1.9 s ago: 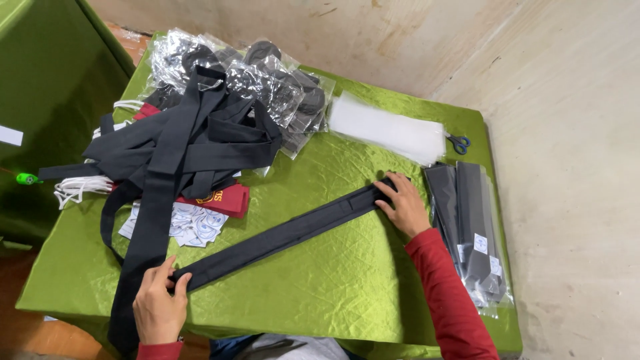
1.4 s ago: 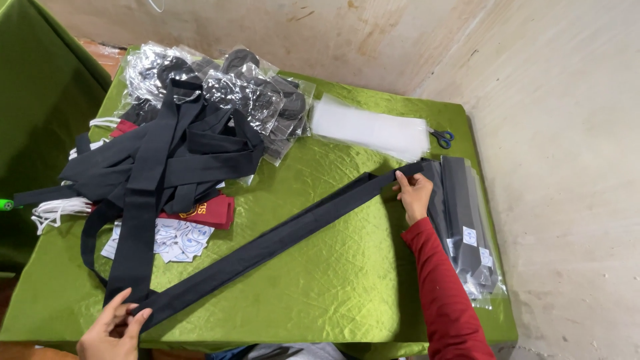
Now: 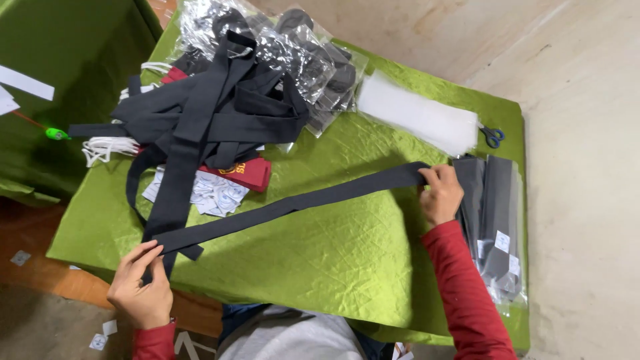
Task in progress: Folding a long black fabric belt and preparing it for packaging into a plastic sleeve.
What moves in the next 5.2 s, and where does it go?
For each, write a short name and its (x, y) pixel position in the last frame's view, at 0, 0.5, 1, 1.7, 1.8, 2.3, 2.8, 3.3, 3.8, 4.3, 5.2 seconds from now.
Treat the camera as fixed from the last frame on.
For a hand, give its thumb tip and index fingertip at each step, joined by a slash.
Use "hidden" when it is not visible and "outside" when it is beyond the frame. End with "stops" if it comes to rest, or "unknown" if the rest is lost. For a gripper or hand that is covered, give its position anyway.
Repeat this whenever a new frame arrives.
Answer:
black fabric necktie: (292, 204) (287, 216) (290, 216) (289, 220) (289, 219) (292, 216) (286, 218) stops
left hand: (150, 252)/(161, 247) (154, 257)/(125, 250) (154, 256)/(143, 248) (155, 257)/(144, 248) (150, 257)/(139, 248) (254, 257)/(246, 225) (264, 256)/(248, 227) stops
right hand: (427, 180)/(422, 170) (425, 198)/(419, 184) (411, 187)/(416, 190) (412, 186)/(416, 191) (413, 186)/(422, 184) (239, 266)/(234, 236) (283, 236)/(285, 205) (357, 193)/(366, 168) (321, 229)/(324, 197) (353, 198)/(361, 175) (415, 190)/(419, 188)

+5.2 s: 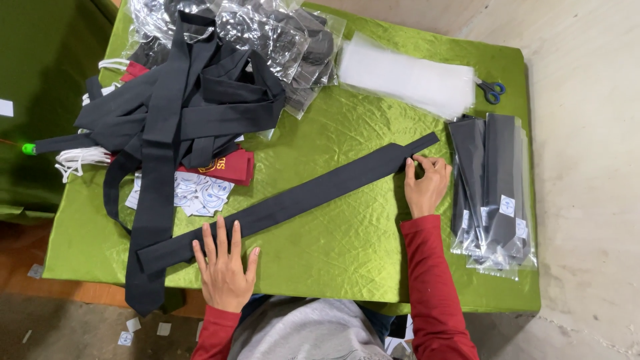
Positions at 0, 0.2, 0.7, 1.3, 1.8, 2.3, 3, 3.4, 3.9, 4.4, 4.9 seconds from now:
left hand: (258, 248)/(236, 221) (237, 249)/(210, 230) (154, 264)/(143, 255) (154, 263)/(136, 253) (151, 265)/(137, 254) (146, 263)/(136, 255) (155, 262)/(142, 252) (151, 260)/(148, 258) (150, 278)/(152, 269) (144, 270)/(133, 265) (142, 269)/(133, 263)
right hand: (411, 160)/(416, 157) (403, 160)/(414, 159) (408, 160)/(414, 154) (413, 152)/(412, 152) (413, 149)/(418, 160) (424, 158)/(422, 157) (403, 159)/(400, 141) (402, 163)/(404, 155) (424, 181)/(417, 167) (429, 154)/(442, 141) (430, 151)/(447, 132)

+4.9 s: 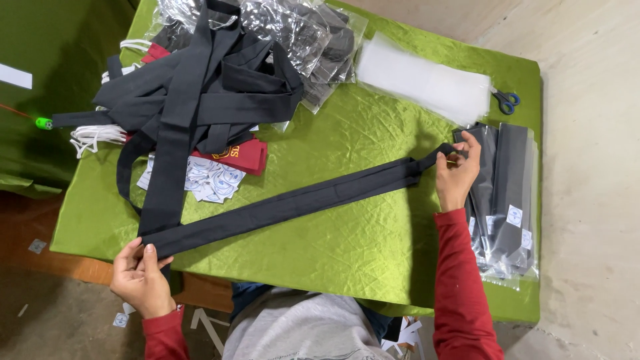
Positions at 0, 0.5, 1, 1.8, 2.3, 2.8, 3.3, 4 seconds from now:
black fabric necktie: (286, 205) (288, 205) (289, 205) (291, 205) (291, 204) (292, 204) (298, 204) (358, 184)
left hand: (149, 247)/(141, 240) (153, 244)/(141, 237) (154, 243)/(144, 237) (154, 243)/(144, 236) (154, 243)/(144, 237) (161, 243)/(141, 235) (198, 238)/(162, 219) (317, 222)/(322, 193)
right hand: (443, 153)/(461, 135) (376, 177)/(374, 172) (383, 187)/(380, 165) (387, 185)/(384, 181) (385, 183)/(382, 180) (395, 186)/(387, 183) (284, 260)/(280, 235) (404, 167)/(403, 175)

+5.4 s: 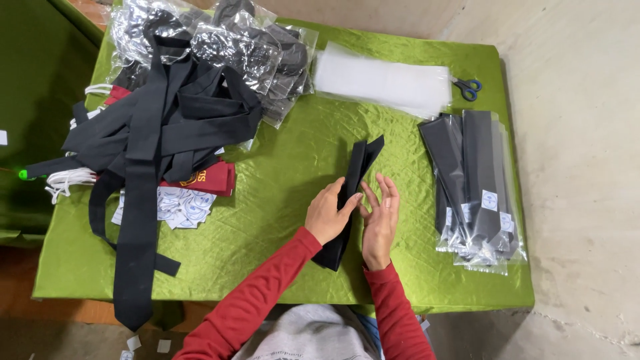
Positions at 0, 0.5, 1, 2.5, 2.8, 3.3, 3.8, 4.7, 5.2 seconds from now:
black fabric necktie: (347, 203) (338, 193) (336, 195) (335, 204) (334, 206) (328, 216) (332, 196) (333, 170) (331, 163)
left hand: (359, 194)/(343, 180) (339, 190)/(341, 172) (335, 196)/(333, 168) (339, 162)/(343, 152) (339, 165)/(342, 154) (339, 175)/(340, 173) (330, 155)/(331, 148) (324, 156)/(326, 145) (321, 153)/(319, 140)
right hand: (390, 199)/(387, 179) (371, 180)/(369, 170) (352, 162)/(354, 145) (356, 153)/(351, 169) (369, 149)/(356, 167) (367, 149)/(358, 170) (347, 154)/(345, 170) (332, 159)/(336, 175) (318, 183)/(330, 165)

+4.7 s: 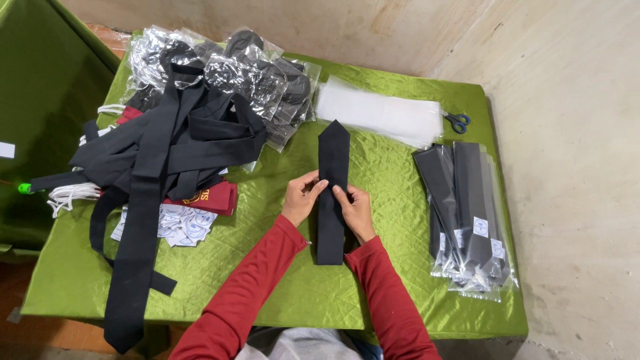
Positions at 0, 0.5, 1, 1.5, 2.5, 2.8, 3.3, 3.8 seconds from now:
black fabric necktie: (332, 194) (331, 188) (326, 184) (337, 196) (347, 192) (340, 194) (339, 212) (334, 214)
left hand: (324, 180)/(326, 170) (321, 178)/(319, 165) (317, 175)/(312, 161) (327, 185)/(325, 172) (316, 198)/(320, 181) (335, 191)/(335, 181) (337, 200)/(337, 179) (330, 188)/(329, 176)
right hand: (332, 184)/(335, 199) (318, 206)/(329, 189) (309, 212)/(327, 185) (336, 184)/(334, 188) (359, 181)/(352, 184) (352, 182)/(347, 191) (353, 174)/(346, 187) (358, 179)/(349, 185)

